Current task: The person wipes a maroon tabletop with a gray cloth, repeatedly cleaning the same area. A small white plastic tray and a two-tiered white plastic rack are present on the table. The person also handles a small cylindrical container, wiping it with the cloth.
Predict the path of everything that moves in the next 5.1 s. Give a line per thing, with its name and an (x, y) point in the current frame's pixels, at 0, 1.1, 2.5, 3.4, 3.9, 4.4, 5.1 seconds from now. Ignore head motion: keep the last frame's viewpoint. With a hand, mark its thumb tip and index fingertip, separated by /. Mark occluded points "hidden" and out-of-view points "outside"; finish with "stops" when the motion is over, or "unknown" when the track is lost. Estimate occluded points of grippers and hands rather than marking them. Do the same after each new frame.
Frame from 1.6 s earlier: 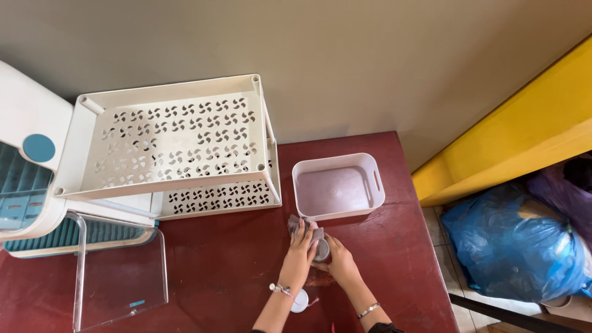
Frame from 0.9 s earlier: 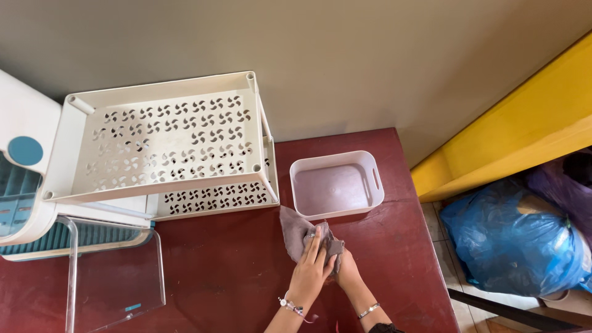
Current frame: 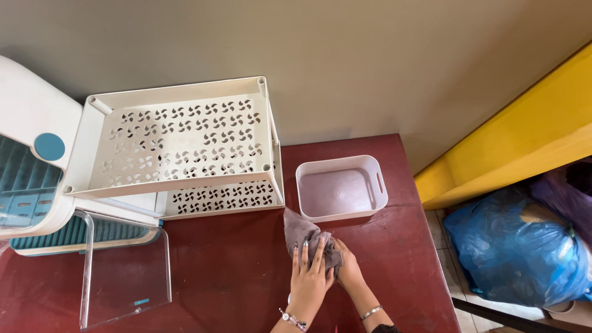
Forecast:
gray cloth: (307, 238) (318, 236) (323, 242) (316, 244) (323, 244) stops
left hand: (331, 268)/(324, 247) (332, 268)/(325, 238) (335, 276)/(334, 242) (326, 270)/(322, 244) (326, 275)/(328, 247) (321, 279)/(321, 253) (325, 264)/(324, 245)
right hand: (327, 252)/(324, 239) (337, 261)/(330, 240) (340, 251)/(336, 241) (328, 265)/(329, 245) (343, 242)/(332, 238) (340, 240)/(330, 237) (345, 242)/(335, 241)

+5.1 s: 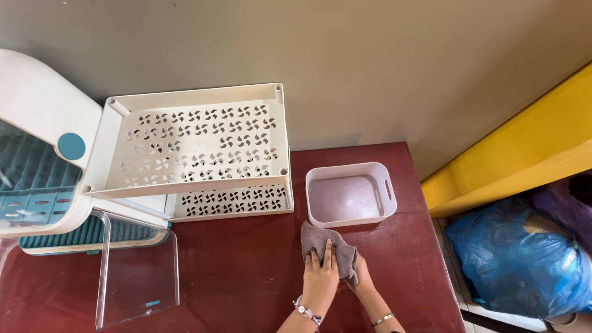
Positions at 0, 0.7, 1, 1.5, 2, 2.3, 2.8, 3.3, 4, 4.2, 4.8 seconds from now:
left hand: (330, 268)/(329, 250) (336, 272)/(331, 247) (342, 283)/(333, 248) (338, 277)/(322, 245) (344, 275)/(333, 241) (344, 283)/(332, 248) (341, 284)/(332, 251) (347, 273)/(340, 239) (339, 270)/(336, 244) (339, 284)/(334, 253) (338, 264)/(336, 239)
right hand: (349, 247)/(340, 245) (335, 265)/(338, 247) (346, 247)/(336, 243) (338, 257)/(336, 242) (340, 250)/(335, 241) (343, 247)/(335, 241) (343, 248)/(334, 243) (342, 263)/(339, 252) (339, 261)/(338, 242) (344, 252)/(339, 245) (337, 269)/(341, 250)

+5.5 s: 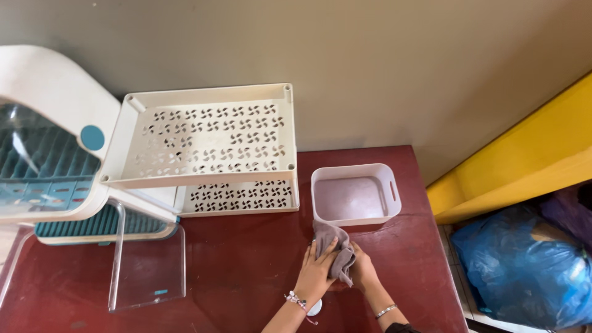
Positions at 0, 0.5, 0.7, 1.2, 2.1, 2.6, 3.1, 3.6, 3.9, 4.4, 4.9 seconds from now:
gray cloth: (334, 249) (336, 255) (335, 255) (291, 266) (269, 266) (285, 260) (290, 262) (289, 261) (290, 261) (289, 259) (282, 262)
small clear jar with blue label: hidden hidden hidden (308, 269) (287, 272) (306, 277) (304, 274) (301, 276) (301, 277) (302, 278) (297, 275)
left hand: (336, 277)/(335, 252) (333, 280)/(335, 254) (328, 281)/(333, 258) (291, 290)/(285, 258) (269, 277)/(260, 249) (295, 273)/(295, 249) (297, 277)/(295, 250) (295, 273)/(294, 249) (297, 274)/(295, 250) (297, 268)/(297, 246) (283, 279)/(281, 254)
right hand: (337, 264)/(338, 244) (344, 258)/(341, 241) (343, 259)/(341, 239) (301, 287)/(311, 254) (288, 297)/(301, 256) (305, 290)/(314, 267) (299, 288)/(309, 255) (304, 285)/(308, 257) (305, 278)/(311, 256) (309, 272)/(313, 257) (294, 294)/(304, 268)

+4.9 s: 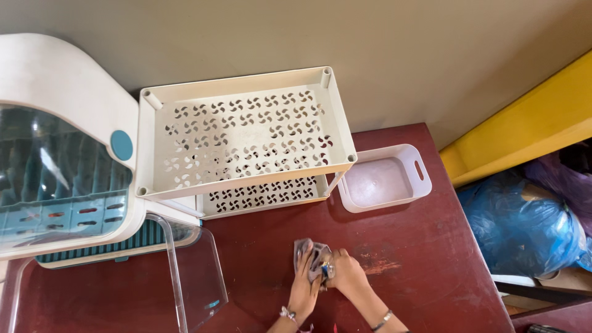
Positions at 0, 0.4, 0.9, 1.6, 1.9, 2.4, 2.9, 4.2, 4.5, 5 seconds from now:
gray cloth: (314, 257) (292, 250) (299, 268) (292, 269) (308, 275) (312, 271) (295, 297) (296, 309) stops
small clear jar with blue label: (328, 267) (313, 258) (322, 254) (321, 285) (334, 294) (337, 292) (327, 309) (298, 281) (297, 284) (293, 287)
left hand: (318, 274)/(311, 249) (285, 241)/(307, 234) (285, 259)/(306, 253) (288, 290)/(294, 263) (319, 319)/(320, 272) (320, 316)/(319, 274) (308, 304)/(307, 269) (272, 266)/(310, 262) (269, 265)/(309, 261) (274, 267)/(314, 258)
right hand: (329, 287)/(334, 260) (308, 280)/(321, 239) (313, 267)/(334, 234) (316, 294)/(330, 265) (331, 299)/(343, 269) (324, 293)/(345, 269) (313, 329)/(344, 290) outside/(307, 297) (308, 323)/(333, 258) outside/(327, 267)

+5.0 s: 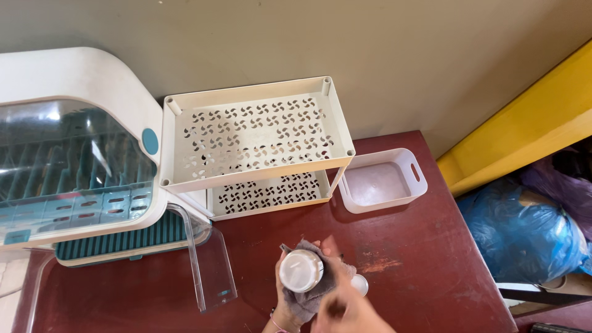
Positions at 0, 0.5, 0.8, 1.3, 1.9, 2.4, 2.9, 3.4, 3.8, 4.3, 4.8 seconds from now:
gray cloth: (307, 293) (308, 296) (312, 295) (315, 295) (310, 280) (310, 262) (308, 251) (325, 240) (335, 239) (334, 234) (313, 242)
small clear jar with blue label: (302, 270) (307, 273) (306, 270) (306, 271) (343, 276) (331, 271) (338, 249) (347, 255) (353, 256) (352, 255) (336, 252)
left hand: (283, 252)/(319, 243) (286, 254)/(316, 245) (286, 256)/(316, 245) (285, 258)/(318, 248) (325, 293)/(309, 265) (281, 243)/(294, 226) (334, 286)/(331, 269) (338, 262)/(303, 227) (344, 263)/(317, 227) (342, 256)/(320, 222) (315, 251)/(304, 224)
right hand: (318, 321)/(333, 251) (331, 325)/(338, 232) (350, 302)/(351, 232) (354, 265)/(343, 248) (345, 278)/(335, 254) (322, 271)/(330, 253) (354, 242)/(334, 232) (359, 252)/(349, 238) (366, 246)/(351, 237) (363, 242)/(347, 238) (345, 244)/(329, 238)

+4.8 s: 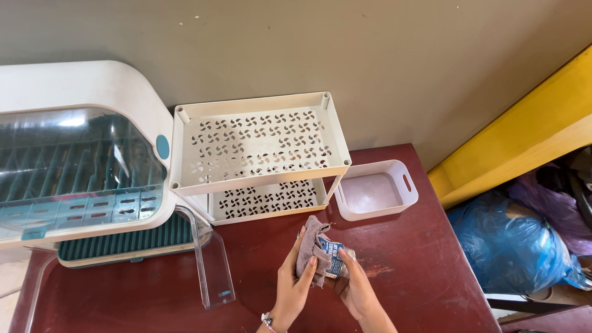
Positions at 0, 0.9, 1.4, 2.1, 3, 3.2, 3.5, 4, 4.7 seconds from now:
gray cloth: (313, 248) (315, 242) (321, 235) (324, 224) (322, 223) (331, 226) (333, 233) (338, 241) (328, 239)
small clear jar with blue label: (334, 258) (335, 257) (342, 250) (351, 226) (349, 241) (358, 235) (361, 248) (368, 245) (351, 268)
left hand: (315, 256)/(303, 230) (314, 252)/(306, 232) (320, 242)/(319, 226) (323, 224)/(331, 221) (319, 226)/(329, 222) (330, 230)/(339, 232) (328, 233)/(340, 238) (334, 247)/(346, 247) (337, 261)/(337, 241)
right hand: (343, 250)/(327, 245) (344, 251)/(330, 250) (350, 246)/(341, 239) (346, 231)/(360, 213) (349, 238)/(356, 224) (364, 232)/(369, 220) (366, 244)/(368, 231) (375, 243)/(379, 232) (345, 263)/(350, 242)

